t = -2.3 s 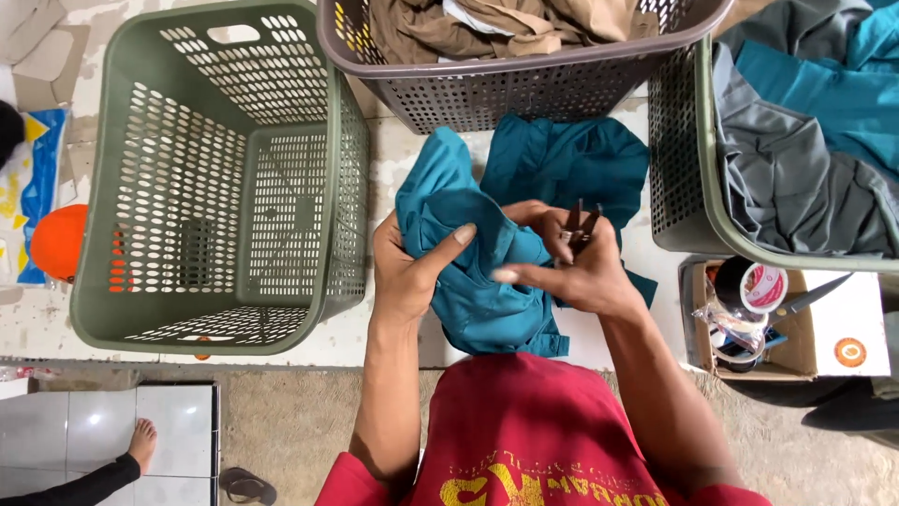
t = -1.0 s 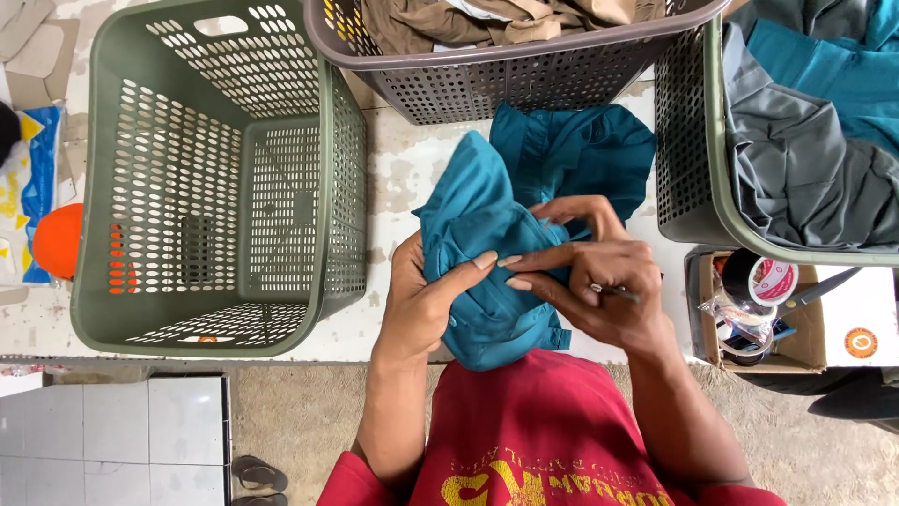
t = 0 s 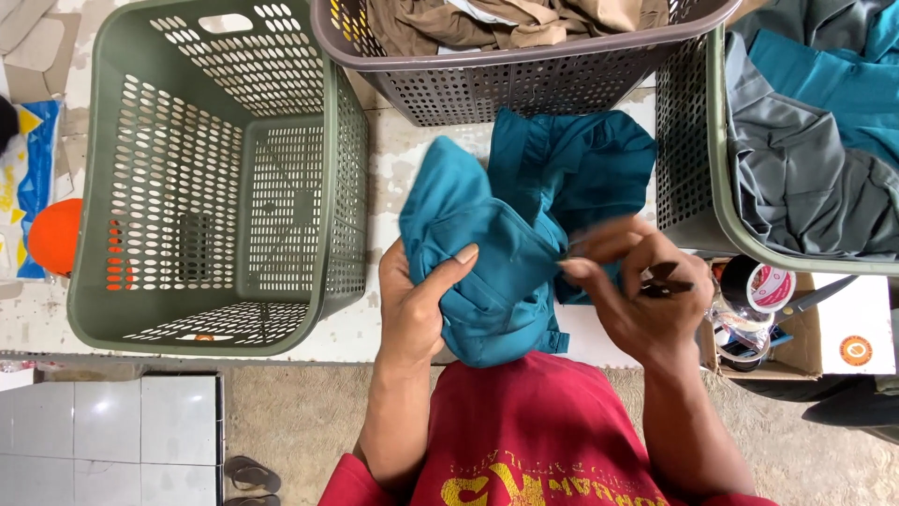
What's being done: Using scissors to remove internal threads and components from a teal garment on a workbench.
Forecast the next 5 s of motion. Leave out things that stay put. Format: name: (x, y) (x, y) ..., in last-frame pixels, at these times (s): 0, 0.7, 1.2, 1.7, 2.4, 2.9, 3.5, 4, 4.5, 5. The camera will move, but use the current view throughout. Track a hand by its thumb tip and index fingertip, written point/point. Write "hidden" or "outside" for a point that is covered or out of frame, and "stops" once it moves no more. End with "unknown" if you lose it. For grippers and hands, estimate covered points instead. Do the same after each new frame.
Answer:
small black thread snips: (663, 284) (530, 280) (529, 276) (528, 276) (531, 277) (528, 275) (525, 272) (526, 271) (540, 280) (567, 259)
left hand: (476, 251)/(464, 230) (472, 277)/(448, 246) (470, 282)/(441, 252) (467, 285)/(437, 257) (470, 279)/(441, 254) (459, 282)/(429, 258) (463, 284)/(432, 260) (459, 284)/(430, 257) (455, 282)/(428, 256) (438, 243)/(417, 219)
right hand: (554, 259)/(629, 299) (526, 288)/(540, 254) (533, 288)/(534, 264) (528, 287)/(531, 267) (529, 286)/(529, 263) (525, 281)/(532, 258) (523, 281)/(525, 263) (526, 280)/(527, 259) (541, 293)/(538, 268) (516, 249)/(535, 252)

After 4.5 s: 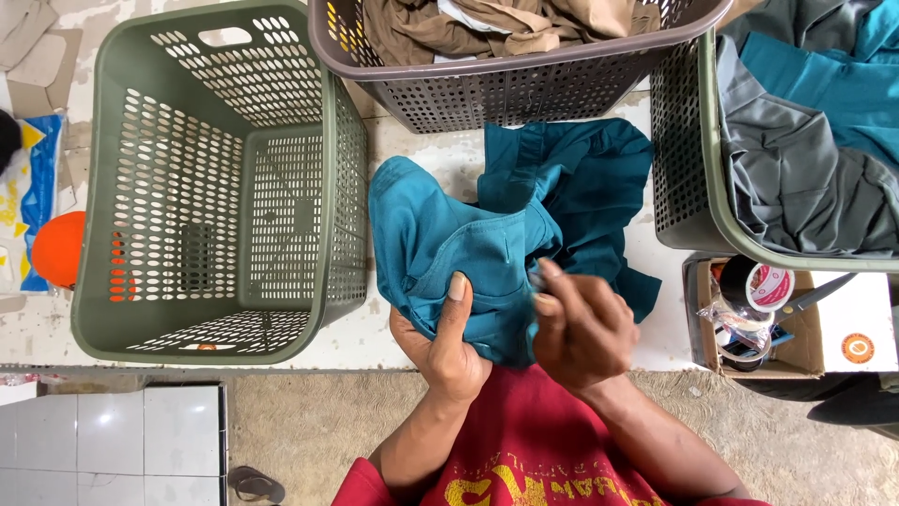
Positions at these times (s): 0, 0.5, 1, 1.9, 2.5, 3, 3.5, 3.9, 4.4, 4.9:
teal garment: (511, 233) (505, 236) (525, 235) (499, 239) (468, 231) (530, 236) (513, 259) (511, 248) (516, 251) (506, 235)
small black thread snips: (538, 282) (565, 262) (488, 372) (576, 347) (571, 217) (663, 200) (655, 251) (619, 208) (577, 265) (634, 270)
left hand: (455, 286)/(427, 260) (437, 248)/(416, 224) (463, 262)/(452, 275) (416, 299)/(407, 258) (321, 281)/(330, 192) (471, 236)/(501, 241) (480, 221)/(458, 256) (462, 249)/(451, 263) (460, 260)/(455, 272) (426, 205)/(410, 212)
right hand: (539, 295)/(536, 271) (514, 252)/(533, 255) (499, 334)/(478, 332) (530, 364)/(560, 334) (532, 223)/(557, 233) (557, 190)/(619, 219) (568, 281)/(638, 279) (579, 190)/(566, 237) (518, 240)/(517, 212) (590, 282)/(612, 294)

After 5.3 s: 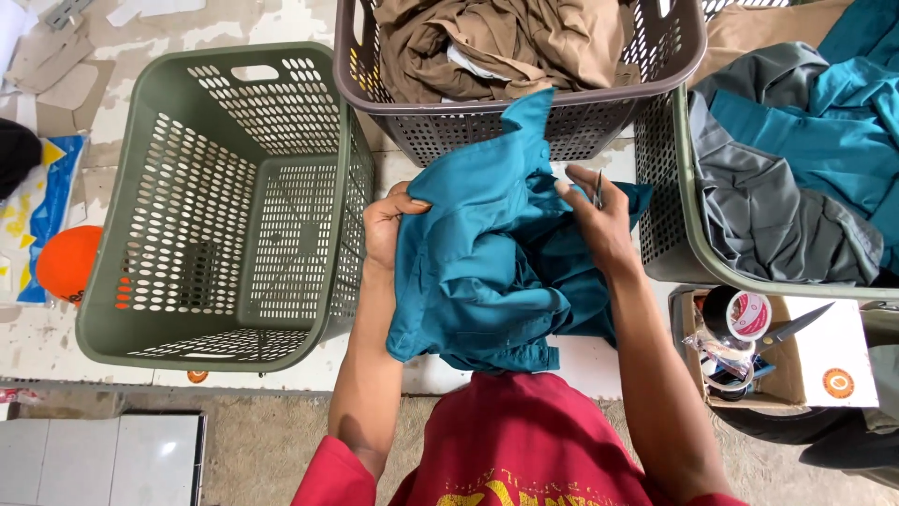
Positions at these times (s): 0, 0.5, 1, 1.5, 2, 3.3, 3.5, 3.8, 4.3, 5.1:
teal garment: (499, 253) (489, 235) (496, 202) (512, 192) (533, 197) (491, 207) (494, 214) (493, 216) (481, 230) (531, 217)
small black thread snips: (598, 191) (634, 137) (782, 67) (839, 18) hidden (608, 49) (584, 41) (578, 50) (536, 219) (653, 48)
left hand: (419, 204)/(412, 206) (351, 199)/(349, 200) (305, 178)/(305, 175) (345, 175)/(356, 171) (439, 253)/(449, 250) (378, 183)/(413, 208) (468, 273)/(474, 272) (454, 252)/(465, 250) (392, 197)/(408, 162) (487, 294)/(491, 232)
right hand: (559, 184)/(570, 165) (591, 132)/(602, 139) (705, 63)/(720, 70) (752, 1)/(763, 24) outside/(789, 6) (558, 24)/(563, 36) (537, 18)/(542, 33) (532, 35)/(535, 36) (499, 221)/(504, 226) (593, 45)/(626, 96)

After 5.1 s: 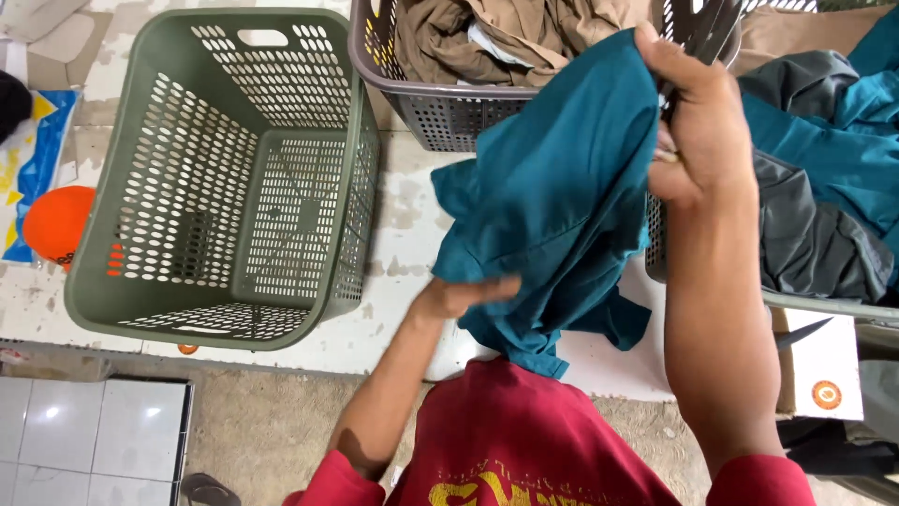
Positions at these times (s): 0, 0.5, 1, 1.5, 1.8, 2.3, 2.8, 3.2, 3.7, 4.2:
teal garment: (551, 211) (519, 226) (499, 240) (493, 217) (487, 206) (512, 209) (487, 234) (482, 240) (485, 251) (504, 265)
small black thread snips: (707, 39) (682, 106) (622, 226) (643, 261) (587, 244) (745, 220) (606, 230) (558, 264) (538, 274) (589, 172)
left hand: (496, 286)/(503, 223) (387, 190)/(433, 174) (377, 175)/(411, 163) (369, 152)/(377, 156) (368, 141)/(365, 159) (347, 134)/(330, 145) (424, 169)/(443, 150) (430, 154)/(450, 137) (431, 145)/(463, 139) (483, 259)/(503, 203)
right hand: (640, 32)/(670, 90) (619, 80)/(618, 73) (551, 210)/(547, 219) (584, 272)/(592, 267) (536, 232)/(547, 221) (692, 184)/(689, 210) (544, 208)/(543, 173) (517, 227)/(510, 194) (491, 260)/(488, 217) (533, 170)/(525, 180)

